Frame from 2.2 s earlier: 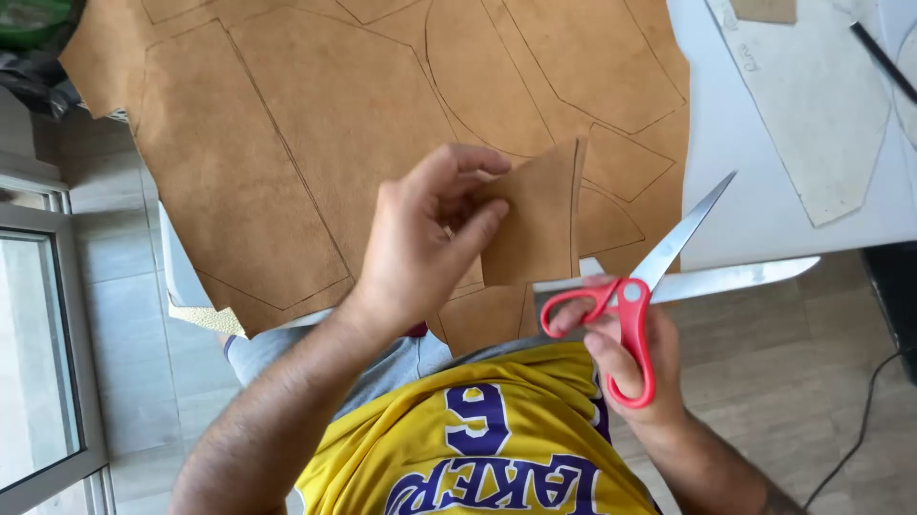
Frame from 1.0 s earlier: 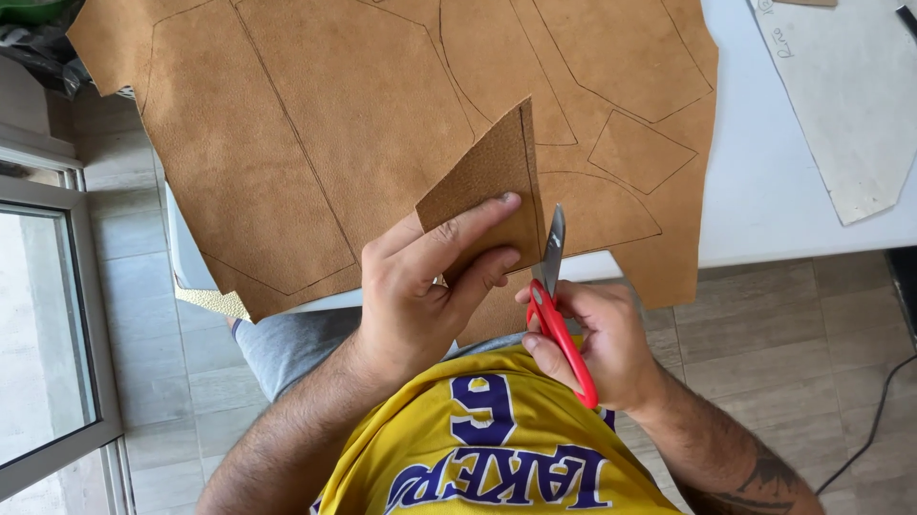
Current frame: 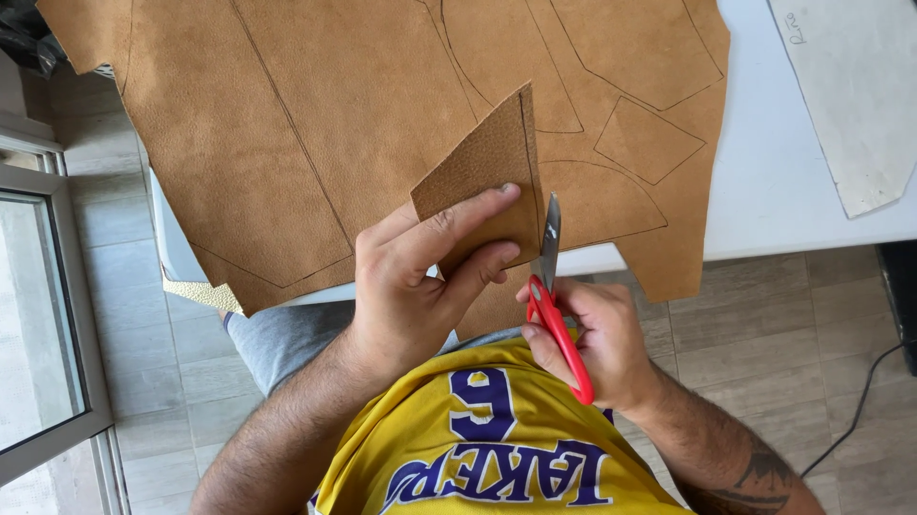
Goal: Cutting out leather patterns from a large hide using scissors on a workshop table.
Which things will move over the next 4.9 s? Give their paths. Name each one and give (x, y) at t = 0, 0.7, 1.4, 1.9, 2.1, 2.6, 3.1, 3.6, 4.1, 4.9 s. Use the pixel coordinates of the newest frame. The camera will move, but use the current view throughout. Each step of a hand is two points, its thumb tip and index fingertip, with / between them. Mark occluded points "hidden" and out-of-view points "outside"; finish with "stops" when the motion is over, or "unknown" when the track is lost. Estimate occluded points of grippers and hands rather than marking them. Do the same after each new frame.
small four-sided tan leather piece: (487, 183) (485, 183) (487, 207) (486, 211) (486, 209) (488, 214) (500, 230) (499, 235) (509, 246) (514, 257)
left hand: (515, 242)/(506, 191) (510, 242)/(506, 196) (513, 229)/(506, 194) (512, 238)/(501, 199) (512, 238)/(500, 199) (512, 229)/(496, 186) (519, 233)/(510, 204) (517, 237)/(507, 208) (523, 230)/(520, 208) (529, 238)/(524, 217)
right hand: (523, 330)/(520, 306) (524, 332)/(523, 318) (518, 333)/(515, 304) (520, 327)/(518, 305) (521, 326)/(519, 307) (516, 333)/(515, 315) (512, 327)/(529, 327) (519, 326)/(527, 331) (514, 322)/(544, 324) (517, 320)/(542, 322)

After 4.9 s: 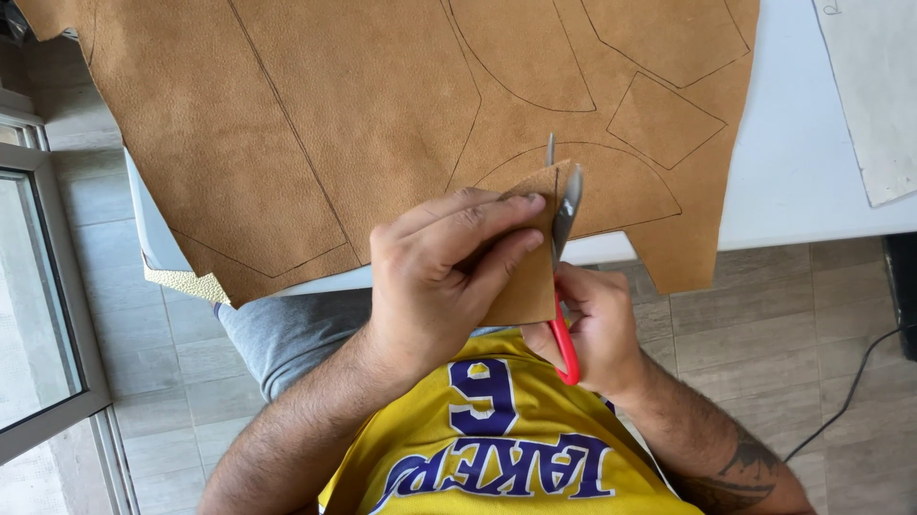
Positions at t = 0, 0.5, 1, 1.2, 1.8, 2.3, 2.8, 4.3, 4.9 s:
red-handled scissors: (557, 278) (564, 275) (569, 262) (567, 265) (567, 258) (614, 231) (841, 160) (636, 395) (626, 369)
large tan leather hide: (398, 126) (398, 126) (398, 126) (398, 126) (398, 126) (398, 126) (398, 126) (450, 155) (484, 191)
small four-sided tan leather piece: (523, 250) (528, 255) (533, 262) (533, 266) (531, 277) (508, 260) (707, 175) (830, 166) hidden
left hand: (539, 229)/(536, 207) (541, 235)/(541, 210) (550, 242)/(550, 218) (549, 246)/(552, 222) (546, 255)/(552, 232) (515, 237)/(519, 221) (499, 241)/(484, 172) (566, 286)/(562, 291) (588, 321)/(591, 333)
right hand: (522, 312)/(549, 315) (535, 317)/(558, 319) (527, 295)/(561, 310) (521, 305)/(556, 312) (525, 288)/(548, 298) (551, 277)/(556, 256) (729, 201)/(775, 175) (619, 424)/(618, 407) (609, 402)/(607, 395)

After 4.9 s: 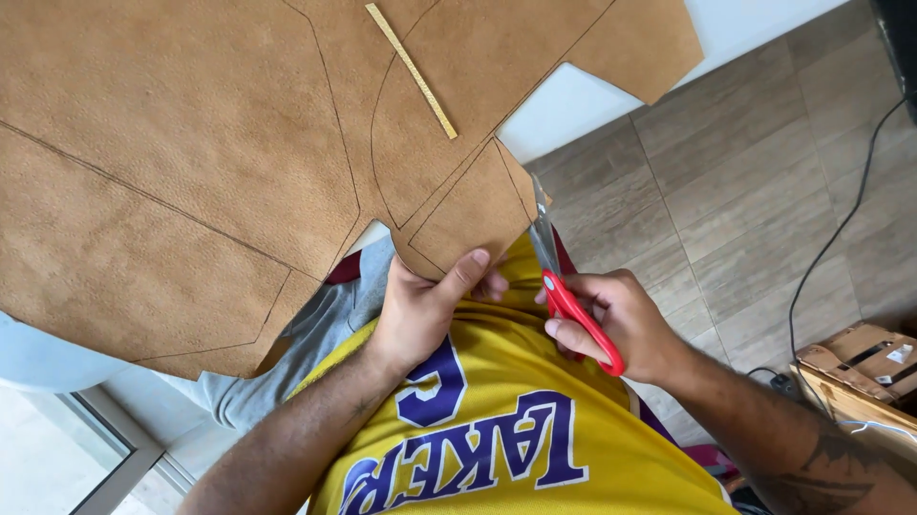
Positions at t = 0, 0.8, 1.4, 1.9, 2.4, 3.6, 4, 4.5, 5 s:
red-handled scissors: (556, 285) (546, 266) (546, 274) (540, 262) stops
large tan leather hide: (272, 157) (273, 162) (276, 167) (271, 161) (271, 165) (274, 174) (272, 180) stops
left hand: (488, 253)/(498, 264) (486, 234)/(493, 239) (486, 233)/(492, 238) (485, 236)/(489, 241) (496, 236)/(490, 236) (488, 256)/(492, 262) (497, 264)/(493, 266) (495, 267)/(492, 272) (500, 277)/(497, 282)
right hand: (545, 328)/(545, 319) (534, 313)/(541, 312) (538, 305)/(544, 309) (528, 307)/(533, 298) (534, 306)/(536, 294) (520, 302)/(524, 290) (522, 300)/(523, 290) (521, 294)/(527, 292) (519, 306)/(528, 301)

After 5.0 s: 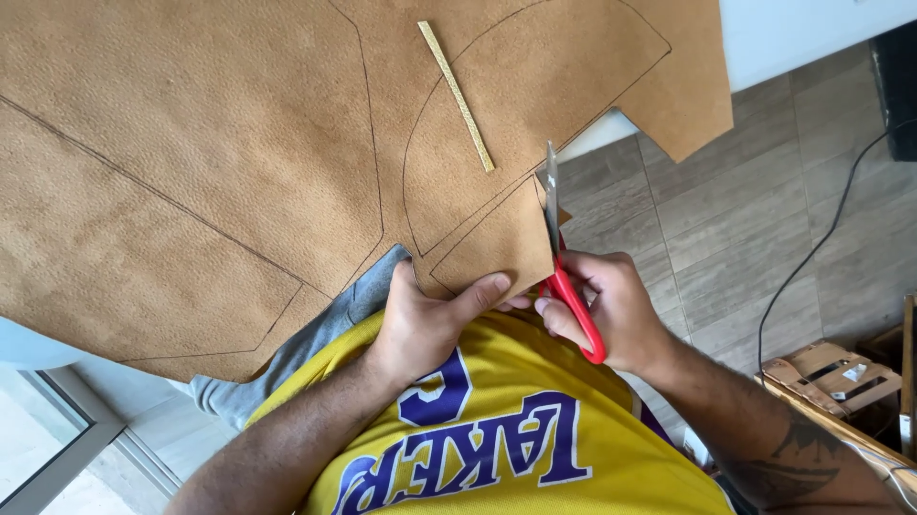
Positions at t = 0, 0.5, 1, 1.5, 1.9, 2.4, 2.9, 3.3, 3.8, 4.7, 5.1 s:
red-handled scissors: (557, 262) (557, 258) (560, 261) (556, 250) (556, 250) (557, 254) (556, 259) (587, 314) (596, 302) (560, 320) (556, 314)
large tan leather hide: (297, 163) (298, 166) (302, 170) (299, 172) (298, 174) (300, 178) (300, 177) (270, 186) (210, 171) (161, 176) (185, 149)
left hand: (521, 280)/(516, 284) (532, 287)/(514, 284) (531, 282)/(521, 293) (528, 287)/(520, 295) (526, 294)/(522, 301) (524, 292)/(519, 300) (529, 297)/(496, 280) (444, 336)/(425, 294) (351, 208)/(374, 49) (413, 216)/(374, 111) (491, 185)/(496, 208)
right hand: (534, 310)/(544, 306) (543, 311)/(543, 303) (544, 302)/(546, 302) (539, 299)/(544, 296) (538, 305)/(541, 295) (544, 300)/(544, 298) (542, 308)/(535, 291) (568, 343)/(564, 323) (572, 335)/(574, 304) (554, 362)/(542, 345) (547, 356)/(537, 345)

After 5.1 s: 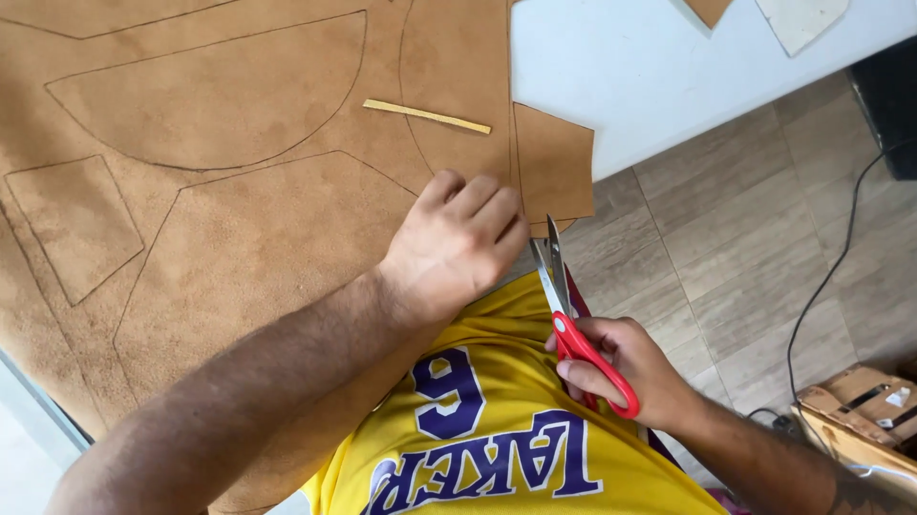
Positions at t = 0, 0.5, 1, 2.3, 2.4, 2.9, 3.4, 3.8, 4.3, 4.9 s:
red-handled scissors: (565, 326) (533, 287) (530, 288) (526, 291) (525, 290) (532, 273) (535, 275) (537, 264) (538, 265) (541, 246)
large tan leather hide: (258, 193) (274, 190) (293, 187) (314, 183) (314, 183) (307, 182) (310, 184) (311, 185) (313, 180) (312, 176)
left hand: (496, 210)/(501, 230) (513, 259)/(504, 259) (518, 256)/(504, 256) (522, 231)/(511, 238) (518, 224)/(505, 228) (512, 237)/(509, 228) (509, 243)/(509, 224) (513, 252)/(514, 227) (510, 248)/(515, 223) (508, 253)/(521, 221)
right hand: (560, 365)/(550, 357) (515, 335)/(518, 338) (514, 335)/(517, 337) (514, 330)/(516, 342) (513, 333)/(514, 340) (512, 315)/(512, 314) (518, 313)/(521, 321) (512, 304)/(524, 310) (513, 296)/(531, 314) (515, 287)/(525, 296)

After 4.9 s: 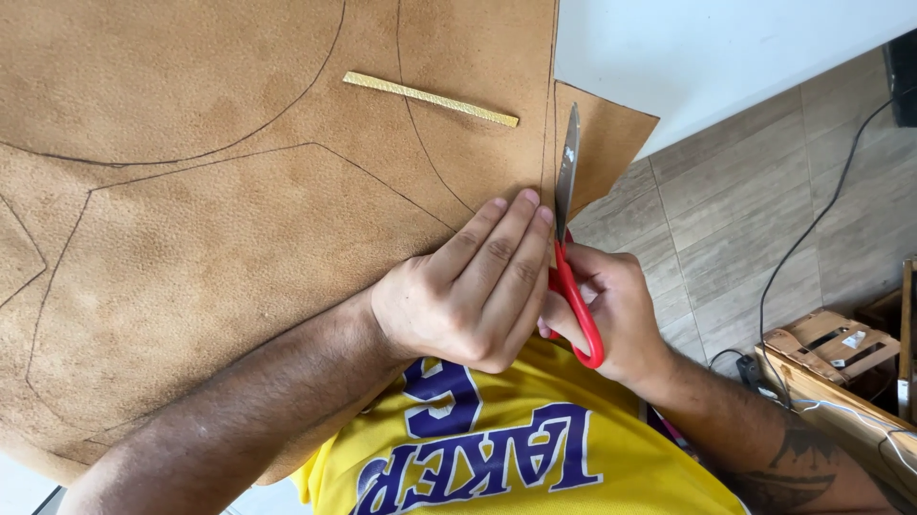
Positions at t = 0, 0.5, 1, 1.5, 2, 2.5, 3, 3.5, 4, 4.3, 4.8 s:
red-handled scissors: (562, 246) (560, 256) (565, 237) (571, 233) (573, 229) (579, 208) (575, 215) (578, 196) (572, 200) (589, 296) (575, 216)
left hand: (539, 289)/(550, 234) (534, 289)/(550, 240) (548, 302)/(551, 244) (549, 296)/(555, 248) (538, 292)/(552, 253) (533, 299)/(552, 262) (537, 300)/(552, 255) (531, 301)/(551, 259) (554, 276)/(550, 266) (652, 144)/(653, 159) (607, 157)/(649, 90)
right hand: (528, 294)/(541, 305) (526, 291)/(549, 313) (533, 277)/(549, 297) (535, 291)/(548, 291) (534, 274)/(559, 296) (544, 267)/(563, 273) (540, 259)/(560, 285) (547, 248)/(554, 257) (534, 254)/(565, 267) (539, 260)/(557, 282) (540, 263)/(549, 274)

